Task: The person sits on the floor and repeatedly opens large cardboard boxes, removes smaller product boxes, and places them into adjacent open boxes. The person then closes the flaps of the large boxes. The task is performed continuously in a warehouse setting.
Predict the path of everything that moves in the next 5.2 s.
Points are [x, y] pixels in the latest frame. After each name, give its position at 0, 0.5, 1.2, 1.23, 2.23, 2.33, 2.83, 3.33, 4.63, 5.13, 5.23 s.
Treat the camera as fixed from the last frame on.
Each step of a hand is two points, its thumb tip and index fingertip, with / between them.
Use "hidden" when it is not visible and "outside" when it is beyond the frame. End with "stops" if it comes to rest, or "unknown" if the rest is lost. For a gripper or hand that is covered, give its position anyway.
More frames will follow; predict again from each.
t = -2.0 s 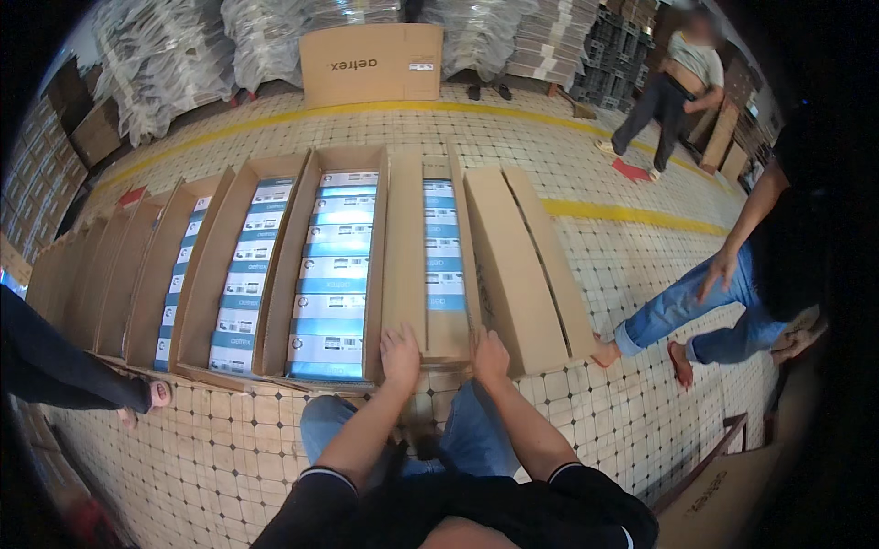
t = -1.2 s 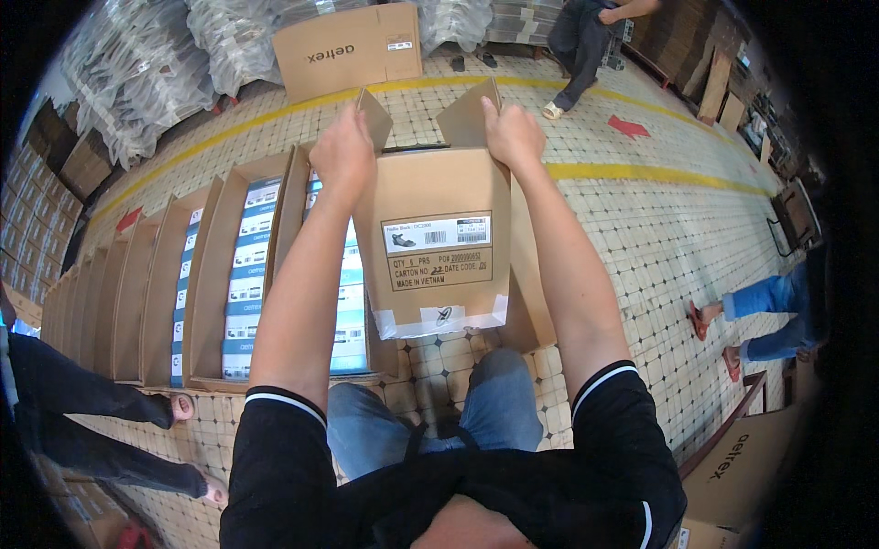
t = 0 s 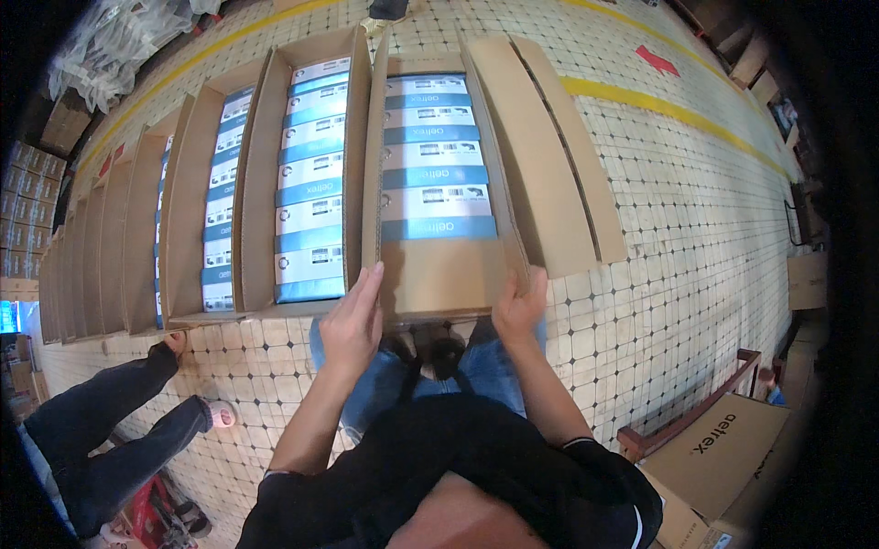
long cardboard carton of shoe boxes: [437, 185] [438, 170] [419, 191] [420, 191] [416, 172] [416, 171] [419, 170] [405, 150] [401, 142] [414, 161] [413, 162]
left hand: [373, 305]/[373, 263] [416, 244]/[387, 200] [368, 184]/[338, 173] stops
right hand: [508, 269]/[515, 260] [469, 289]/[481, 267] [446, 319]/[456, 312] [447, 330]/[457, 323] [489, 267]/[493, 246] [488, 265]/[498, 236] [515, 263]/[511, 251] [489, 122]/[482, 116] [503, 122]/[509, 115] [583, 253]/[600, 254] [584, 247]/[598, 250]

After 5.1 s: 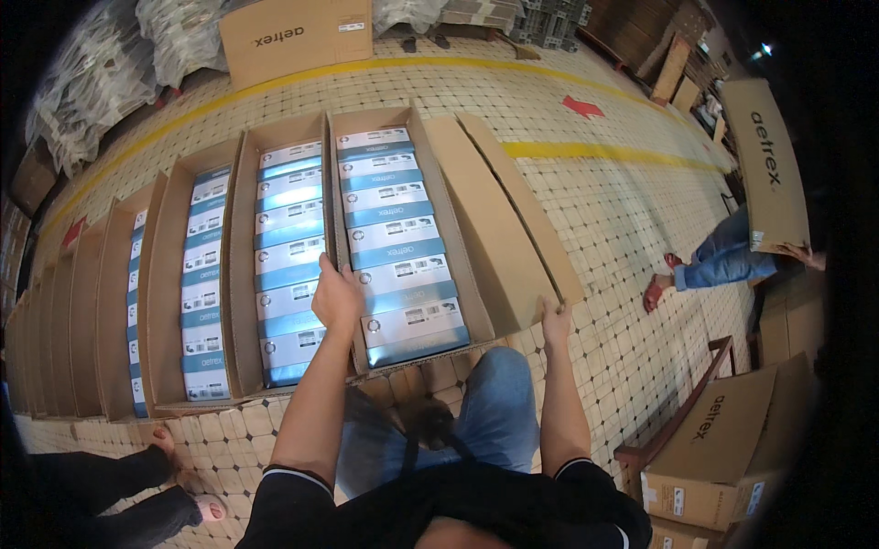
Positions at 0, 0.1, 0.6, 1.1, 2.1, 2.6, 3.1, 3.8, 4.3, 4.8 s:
long cardboard carton of shoe boxes: [501, 220] [500, 221] [484, 226] [478, 223] [472, 226] [480, 211] [481, 196] [474, 230] [474, 236] [477, 240]
left hand: [347, 268]/[323, 257] [346, 268]/[322, 257] [341, 269]/[318, 256] [330, 275]/[306, 263] [479, 328]/[458, 312] [476, 149]/[459, 154] [464, 101]/[446, 113] [510, 274]/[483, 253] [458, 259]/[440, 230] [462, 252]/[441, 233]
right hand: [546, 300]/[560, 298] [546, 294]/[558, 295] [490, 302]/[494, 313] [488, 307]/[492, 318] [543, 302]/[543, 284] [563, 148]/[562, 160] [556, 106]/[559, 124] [550, 294]/[549, 279] [562, 318]/[563, 297] [521, 323]/[524, 312]

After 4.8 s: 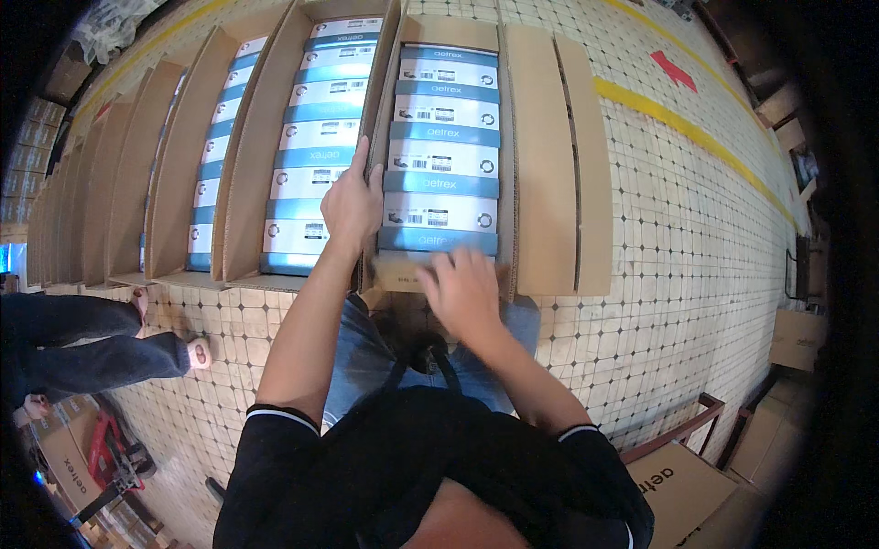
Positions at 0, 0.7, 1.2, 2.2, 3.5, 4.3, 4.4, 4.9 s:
long cardboard carton of shoe boxes: [442, 158] [440, 175] [441, 167] [438, 133] [440, 136] stops
long cardboard carton of shoe boxes: [556, 162] [556, 162] [556, 162] [556, 162] [596, 167] [612, 187] [609, 187] [682, 184]
left hand: [377, 169]/[361, 143] [377, 173]/[368, 146] [378, 180]/[368, 152] [375, 185]/[366, 153] [465, 213]/[449, 171] [506, 270]/[496, 254] [512, 266]/[500, 253] [575, 10]/[550, 14]
right hand: [426, 280]/[438, 267] [437, 316]/[444, 304] [461, 39]/[459, 46] outside [624, 244]/[615, 227] [604, 271]/[618, 245] [595, 277]/[603, 262] [699, 82]/[686, 95]

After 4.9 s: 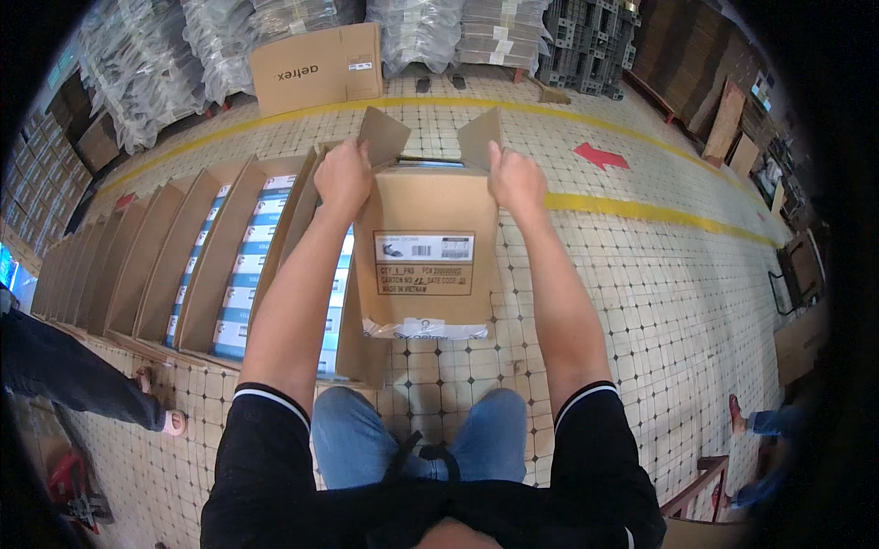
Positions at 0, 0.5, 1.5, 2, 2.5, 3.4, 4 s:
long cardboard carton of shoe boxes: [426, 240] [429, 220] [436, 299] [430, 298] [428, 314] [428, 295] [422, 291]
left hand: [365, 147]/[356, 157] [370, 118]/[360, 122] [404, 309]/[369, 283] [373, 298]/[364, 301] [375, 302]/[367, 300] [379, 273]/[371, 285] [378, 276]/[369, 289]
right hand: [494, 148]/[501, 168] [494, 120]/[505, 142] [476, 404]/[483, 413] [417, 368]/[430, 358] [433, 458]/[440, 450] [453, 220]/[445, 229] [443, 183]/[436, 188]

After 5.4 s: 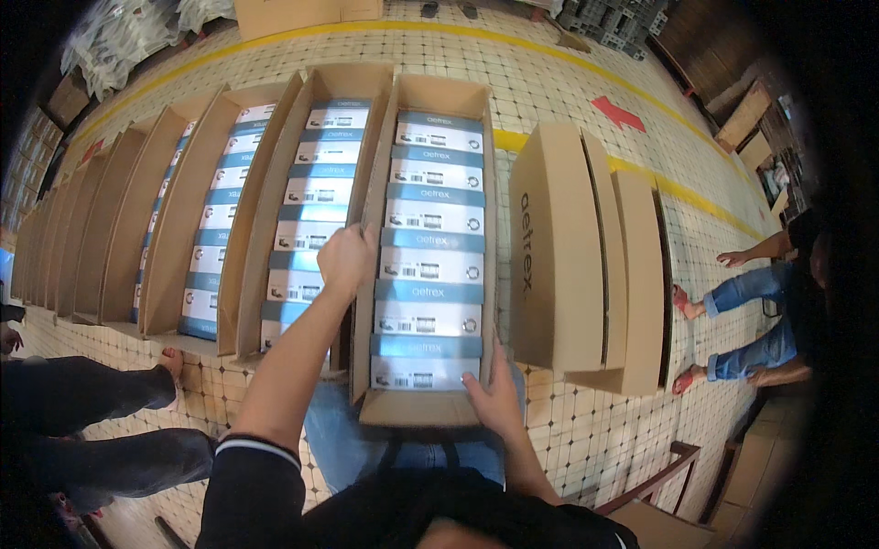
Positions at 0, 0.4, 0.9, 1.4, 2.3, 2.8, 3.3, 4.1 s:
long cardboard carton of shoe boxes: [433, 247] [432, 261] [435, 259] [474, 274] stops
long cardboard carton of shoe boxes: [566, 247] [566, 247] [566, 249] [550, 246] [501, 249] [499, 240] [513, 221] [512, 238]
left hand: [370, 227]/[359, 239] [374, 225]/[361, 233] [372, 225]/[351, 221] [570, 367]/[569, 327] [514, 372]/[517, 348] [494, 364]/[479, 344] [571, 130]/[545, 121] [558, 194]/[540, 169]
right hand: [478, 367]/[504, 335] [488, 369]/[505, 339] [570, 330]/[594, 308] [611, 310]/[620, 288] [583, 311]/[580, 311] [573, 358]/[585, 333] [670, 160]/[662, 175] [645, 211]/[644, 220]

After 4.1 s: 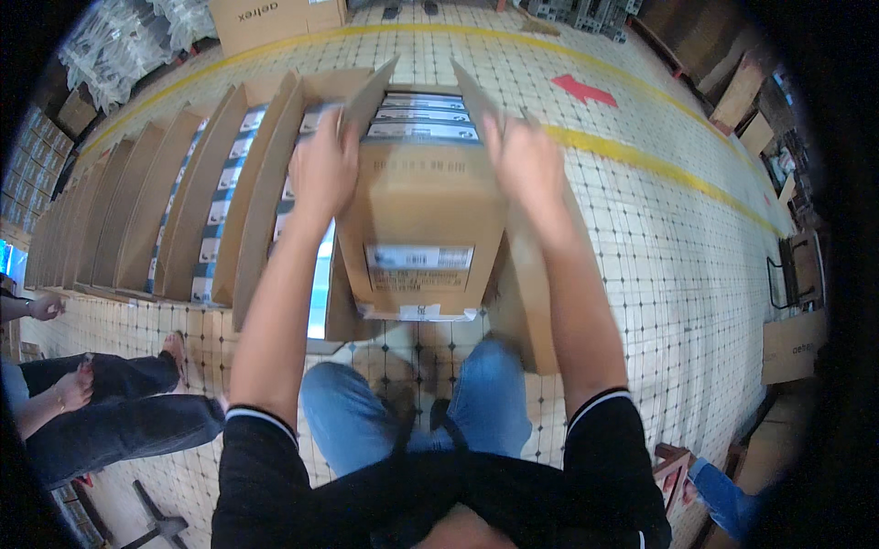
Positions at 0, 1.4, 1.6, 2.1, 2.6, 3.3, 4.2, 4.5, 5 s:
long cardboard carton of shoe boxes: [423, 206] [409, 257] [409, 255] [412, 254] [411, 236] [401, 212] [409, 222] [409, 229] [414, 235]
long cardboard carton of shoe boxes: [529, 288] [529, 288] [529, 288] [529, 288] [529, 288] [529, 288] [494, 213] [506, 230] [491, 262]
left hand: [352, 130]/[341, 115] [360, 233]/[344, 226] [361, 234]/[344, 228] [358, 231]/[349, 238] [361, 236]/[352, 245] [360, 246]/[353, 249] [359, 238]/[351, 246] [359, 235]/[351, 241] [359, 230]/[350, 235]
right hand: [489, 131]/[506, 147] [408, 427]/[421, 418] [409, 428]/[422, 417] [426, 346]/[425, 324] [448, 244]/[454, 219] [468, 92]/[456, 111] [566, 287]/[591, 267] [560, 316]/[579, 311] [517, 313]/[515, 315]

